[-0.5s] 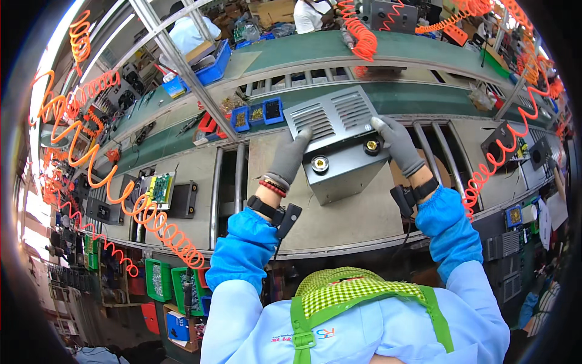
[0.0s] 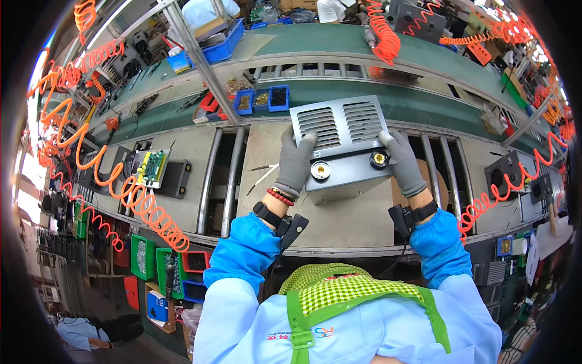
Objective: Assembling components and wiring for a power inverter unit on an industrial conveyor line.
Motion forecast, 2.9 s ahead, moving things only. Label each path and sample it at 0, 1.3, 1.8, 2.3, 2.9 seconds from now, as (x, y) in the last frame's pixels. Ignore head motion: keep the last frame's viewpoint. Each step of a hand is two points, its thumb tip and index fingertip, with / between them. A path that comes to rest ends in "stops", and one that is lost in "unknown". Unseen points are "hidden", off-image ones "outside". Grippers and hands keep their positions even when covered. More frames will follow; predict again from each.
left hand: (311, 134)/(303, 127) (299, 114)/(300, 108) (296, 124)/(302, 102) (60, 173)/(59, 154) (200, 295)/(192, 291)
right hand: (384, 133)/(377, 136) (385, 130)/(374, 134) (382, 127)/(374, 134) (383, 121)/(371, 120) (398, 118)/(385, 118)

